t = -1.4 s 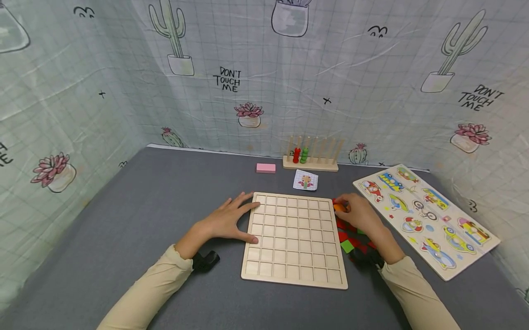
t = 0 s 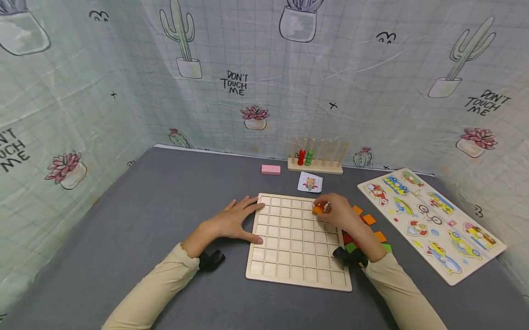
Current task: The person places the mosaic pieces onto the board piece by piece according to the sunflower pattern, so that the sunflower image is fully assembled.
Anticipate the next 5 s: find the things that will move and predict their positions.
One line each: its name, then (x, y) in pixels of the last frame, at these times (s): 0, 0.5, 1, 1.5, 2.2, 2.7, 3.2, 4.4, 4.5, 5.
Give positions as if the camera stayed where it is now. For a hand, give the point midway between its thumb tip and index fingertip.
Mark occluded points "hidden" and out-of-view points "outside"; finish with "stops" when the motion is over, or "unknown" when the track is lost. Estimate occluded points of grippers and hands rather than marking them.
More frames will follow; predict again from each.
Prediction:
orange square tile: (317, 210) (300, 212) stops
red triangle tile: (341, 204) (341, 204) (341, 204) hidden hidden (339, 207) (341, 208) (310, 214) stops
right hand: (314, 212) (298, 214) (297, 215) (311, 210) (336, 208) (337, 208) (339, 208) (306, 217) stops

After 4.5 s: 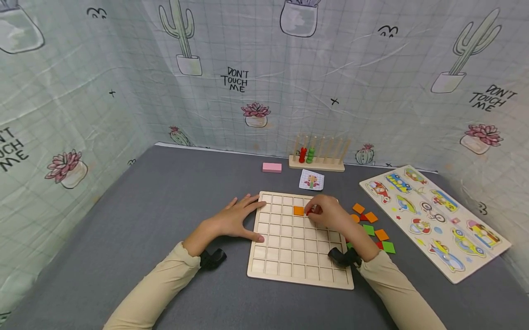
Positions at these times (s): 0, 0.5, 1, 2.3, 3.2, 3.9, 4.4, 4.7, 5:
red triangle tile: hidden hidden hidden (359, 228) (345, 214) (307, 210) (292, 208) (287, 211) (287, 212)
right hand: (306, 215) (306, 215) (316, 213) (358, 231) (341, 216) (305, 212) (289, 211) stops

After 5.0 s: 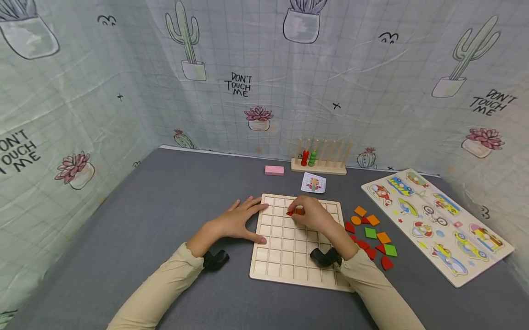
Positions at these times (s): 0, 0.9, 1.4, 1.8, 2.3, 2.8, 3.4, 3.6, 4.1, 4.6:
orange circle tile: (356, 220) (356, 220) (356, 220) (356, 220) (354, 219) (340, 216) (310, 222) (302, 226) stops
right hand: (289, 215) (313, 218) (338, 218) (350, 221) (350, 220) (336, 217) (306, 223) (299, 229) (298, 227) (307, 220)

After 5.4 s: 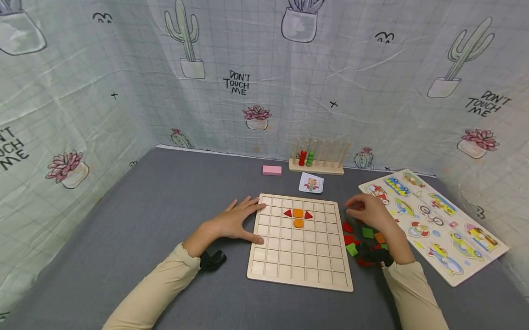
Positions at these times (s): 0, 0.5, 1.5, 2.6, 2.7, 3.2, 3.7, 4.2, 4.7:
orange square tile: (357, 211) (357, 211) (339, 213) (316, 226) (314, 226) (310, 224) stops
right hand: (344, 210) (353, 212) (333, 214) (315, 228) (313, 228) (309, 228) (328, 218) (351, 215) (364, 220)

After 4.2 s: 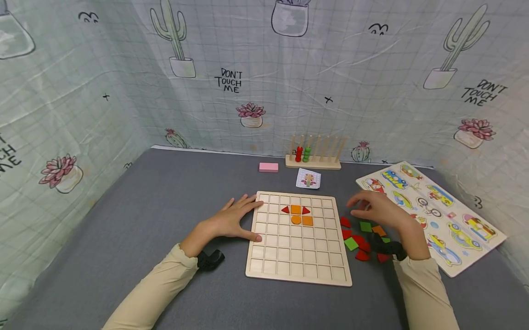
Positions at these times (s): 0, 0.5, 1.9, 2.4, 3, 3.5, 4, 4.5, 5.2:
orange square tile: (367, 214) (367, 214) (356, 210) (338, 206) (308, 214) (288, 221) (285, 219) stops
red triangle tile: (359, 215) (359, 215) (348, 212) hidden hidden (348, 213) stops
right hand: (347, 211) (361, 215) (352, 211) (334, 207) (305, 217) (285, 224) (282, 222) (283, 222) (303, 218)

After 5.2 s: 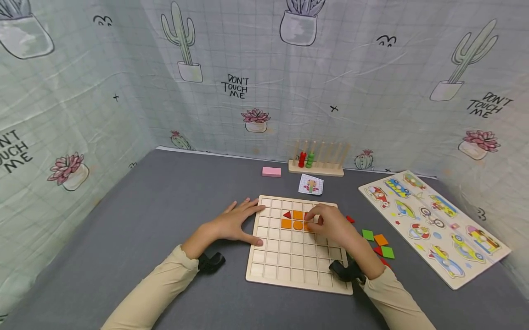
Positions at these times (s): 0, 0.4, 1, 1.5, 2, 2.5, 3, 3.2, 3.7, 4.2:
orange square tile: (381, 240) (381, 240) (381, 240) (381, 240) (378, 237) (377, 232) (369, 228) (361, 227) (335, 230) (311, 235)
right hand: (305, 224) (329, 225) (362, 232) (374, 237) (375, 240) (374, 234) (366, 231) (357, 228) (331, 233) (307, 236)

